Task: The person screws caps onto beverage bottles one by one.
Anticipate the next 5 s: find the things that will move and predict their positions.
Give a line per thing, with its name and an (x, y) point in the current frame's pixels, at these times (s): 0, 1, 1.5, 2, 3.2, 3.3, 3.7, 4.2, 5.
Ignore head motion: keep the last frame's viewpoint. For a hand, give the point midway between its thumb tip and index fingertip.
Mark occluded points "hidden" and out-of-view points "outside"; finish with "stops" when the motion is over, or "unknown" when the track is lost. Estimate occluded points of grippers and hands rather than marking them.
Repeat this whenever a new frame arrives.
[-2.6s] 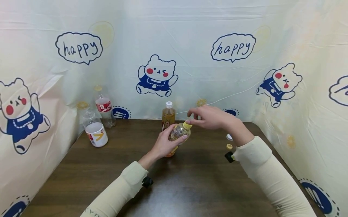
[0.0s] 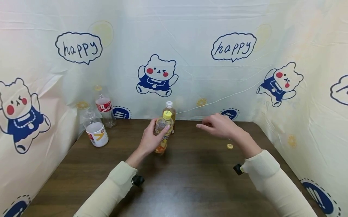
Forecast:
yellow-label drink bottle: (163, 133) (152, 120) (151, 116) stops
bright yellow bottle cap: (167, 115) (151, 103) (150, 99) stops
wide clear bottle with white label: (96, 130) (96, 130) (96, 130) (96, 130) (96, 130) (96, 130) (97, 130) (96, 130) (107, 132)
left hand: (161, 123) (146, 110) (145, 106) (139, 107) (86, 116) (85, 116) (85, 117) (85, 118) (101, 118)
right hand: (197, 130) (211, 140) (217, 136) (220, 133) (224, 137) (224, 137) (224, 138) (225, 137) (224, 133)

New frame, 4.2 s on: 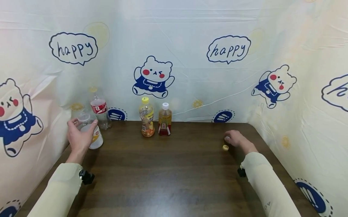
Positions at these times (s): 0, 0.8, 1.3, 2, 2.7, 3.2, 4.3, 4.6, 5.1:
wide clear bottle with white label: (91, 131) (102, 134) (113, 134) (127, 135) (146, 136) (156, 138) (173, 142) stops
white bottle cap: (227, 138) (226, 134) (219, 128) (210, 125) (199, 123) (194, 123) (183, 123) (182, 126) (183, 127)
left hand: (80, 119) (96, 119) (108, 121) (124, 123) (144, 123) (155, 126) (174, 131) stops
right hand: (221, 138) (220, 134) (212, 128) (202, 126) (191, 125) (186, 126) (175, 125) (175, 127) (175, 129)

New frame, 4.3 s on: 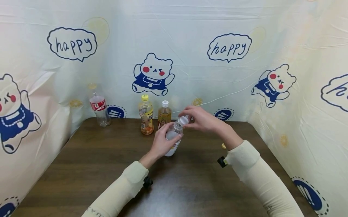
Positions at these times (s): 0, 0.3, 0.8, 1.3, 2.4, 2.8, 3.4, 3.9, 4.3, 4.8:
white bottle cap: (183, 121) (182, 124) (183, 125) (182, 126) (183, 127) stops
right hand: (175, 123) (175, 125) (175, 127) (176, 125) (176, 126) (179, 129) (175, 126) (177, 130) (177, 128) (177, 131)

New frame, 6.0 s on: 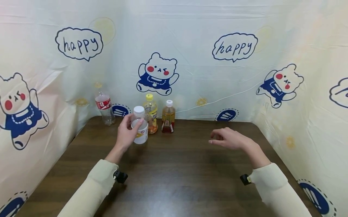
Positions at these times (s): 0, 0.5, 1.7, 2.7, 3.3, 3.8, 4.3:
clear cola bottle with red label: (104, 105) (104, 105) (104, 104) (104, 108) (106, 112) (108, 117) (120, 122)
small gold bottle cap: (227, 146) (227, 146) (227, 146) (227, 147) (227, 148) (229, 147) (227, 138)
left hand: (134, 117) (129, 116) (96, 94) (95, 95) (97, 100) (102, 104) (115, 110)
right hand: (205, 142) (214, 143) (219, 145) (221, 150) (222, 150) (223, 150) (219, 139)

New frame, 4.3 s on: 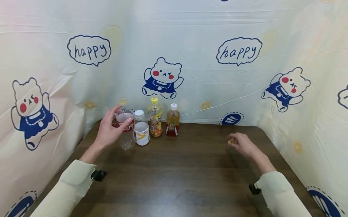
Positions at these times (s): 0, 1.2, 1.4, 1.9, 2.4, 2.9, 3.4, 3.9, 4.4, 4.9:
clear cola bottle with red label: (126, 125) (168, 136) (171, 135) (176, 136) (179, 136) stops
small gold bottle cap: (231, 142) (210, 126) (207, 123) (201, 118) (194, 118) (193, 120) (194, 121) stops
left hand: (121, 113) (165, 125) (171, 129) (177, 130) (180, 132) stops
right hand: (223, 143) (203, 128) (199, 125) (193, 120) (188, 120) (186, 122) (186, 120) (190, 125) (187, 118) (188, 125)

